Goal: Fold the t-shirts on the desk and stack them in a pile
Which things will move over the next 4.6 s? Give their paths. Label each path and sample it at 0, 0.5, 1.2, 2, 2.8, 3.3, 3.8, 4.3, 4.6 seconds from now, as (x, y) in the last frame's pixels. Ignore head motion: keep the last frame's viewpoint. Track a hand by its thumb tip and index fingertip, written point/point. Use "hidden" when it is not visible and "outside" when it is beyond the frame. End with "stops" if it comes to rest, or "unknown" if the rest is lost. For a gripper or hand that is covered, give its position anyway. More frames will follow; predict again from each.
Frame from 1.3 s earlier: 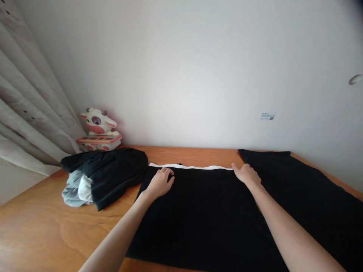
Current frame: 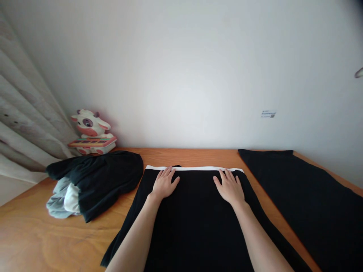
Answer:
black t-shirt with white hem: (199, 218) (199, 218) (199, 218) (199, 218) (199, 218) (199, 218) (198, 226) (220, 208) (313, 209)
left hand: (178, 178)/(176, 170) (171, 184)/(167, 175) (163, 184)/(161, 179) (185, 201)/(183, 188) (168, 188)/(161, 179) (158, 180)/(150, 177) (158, 182)/(159, 180) (194, 158)/(193, 158) (264, 117)/(258, 115)
right hand: (215, 177)/(219, 170) (224, 182)/(232, 177) (235, 182)/(236, 178) (210, 188)/(210, 181) (223, 188)/(231, 181) (227, 184)/(235, 179) (246, 208)/(245, 202) (293, 238)/(303, 245) outside

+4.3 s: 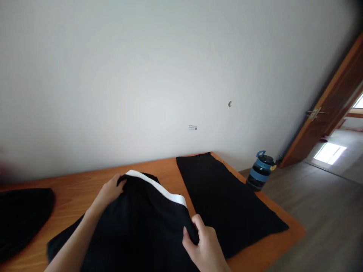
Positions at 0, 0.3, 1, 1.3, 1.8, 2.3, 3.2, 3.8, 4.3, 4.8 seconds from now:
black t-shirt with white hem: (136, 229) (203, 200) (226, 199) (224, 195) stops
left hand: (124, 180)/(125, 180) (179, 135)/(177, 133) (213, 223)/(219, 224) (237, 261)/(233, 232) unknown
right hand: (184, 230)/(189, 233) (226, 188)/(226, 190) (252, 187)/(253, 186) (229, 188)/(228, 183) (203, 160)/(206, 161) (196, 170)/(200, 165) (149, 206)/(150, 199) (131, 217)/(137, 203) (131, 217)/(134, 208) (130, 216)/(133, 213)

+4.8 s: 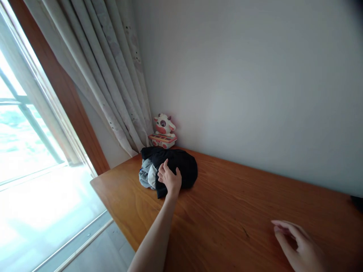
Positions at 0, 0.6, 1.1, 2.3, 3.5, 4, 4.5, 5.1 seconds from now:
black t-shirt with patterned chest panel: (177, 167) (172, 162) (227, 167) (251, 207) (244, 211) (246, 214) (243, 208) (241, 205)
left hand: (175, 167)/(167, 159) (172, 146)/(172, 148) (228, 151)/(229, 150) (229, 205)/(230, 198) (212, 177)/(211, 177) (224, 189)/(220, 187) (204, 172)/(206, 174) (216, 178)/(212, 175)
right hand: (277, 228)/(274, 224) (274, 226)/(270, 224) (301, 220)/(312, 211) (253, 249)/(256, 215) (313, 219)/(299, 218) (300, 219)/(303, 212) (330, 223)/(324, 217) (263, 228)/(264, 217)

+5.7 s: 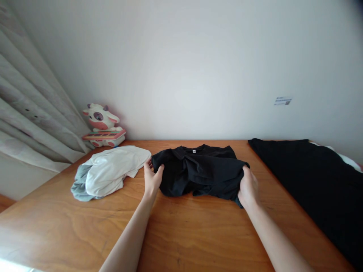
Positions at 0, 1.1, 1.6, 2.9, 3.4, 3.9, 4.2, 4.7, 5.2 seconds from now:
black t-shirt with patterned chest panel: (199, 172) (197, 172) (199, 174) (197, 173) (206, 168) (202, 196) (201, 206) (199, 206) (203, 206)
right hand: (243, 164)/(237, 165) (239, 163)/(233, 163) (206, 186)/(208, 176) (227, 191)/(231, 181) (284, 156)/(275, 153) (317, 248)/(304, 234) unknown

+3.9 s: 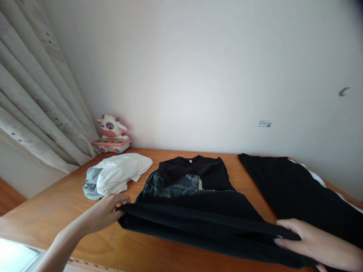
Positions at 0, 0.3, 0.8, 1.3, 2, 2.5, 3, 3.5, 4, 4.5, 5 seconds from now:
black t-shirt with patterned chest panel: (196, 200) (195, 211) (193, 208) (196, 208) (193, 207) (193, 206) (195, 209) (193, 207) (193, 207) (189, 206) (193, 205)
left hand: (118, 215)/(126, 214) (116, 244)/(126, 236) (172, 196)/(169, 186) (176, 185)/(175, 179) (179, 186)/(180, 179) (176, 184)/(177, 180) (177, 185)/(177, 180) (177, 185)/(176, 179) (176, 184)/(177, 180) (141, 163)/(140, 160) (177, 170)/(174, 164)

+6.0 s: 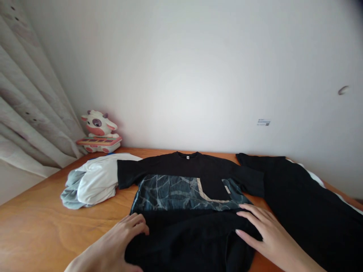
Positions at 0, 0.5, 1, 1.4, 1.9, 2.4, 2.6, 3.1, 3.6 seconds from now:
black t-shirt with patterned chest panel: (191, 210) (193, 208) (193, 205) (193, 201) (193, 203) stops
left hand: (142, 263)/(147, 238) (136, 207)/(141, 197) (129, 209)/(133, 203) (125, 200)/(126, 197) (143, 206)/(146, 207) (150, 216)/(151, 201) (147, 209)/(153, 205) (142, 210)/(157, 200) (138, 203)/(144, 199)
right hand: (238, 230)/(234, 214) (273, 226)/(266, 213) (270, 220)/(269, 215) (274, 208)/(269, 200) (259, 212)/(256, 214) (260, 220)/(245, 196) (249, 220)/(243, 213) (245, 224)/(246, 223) (253, 223)/(256, 224)

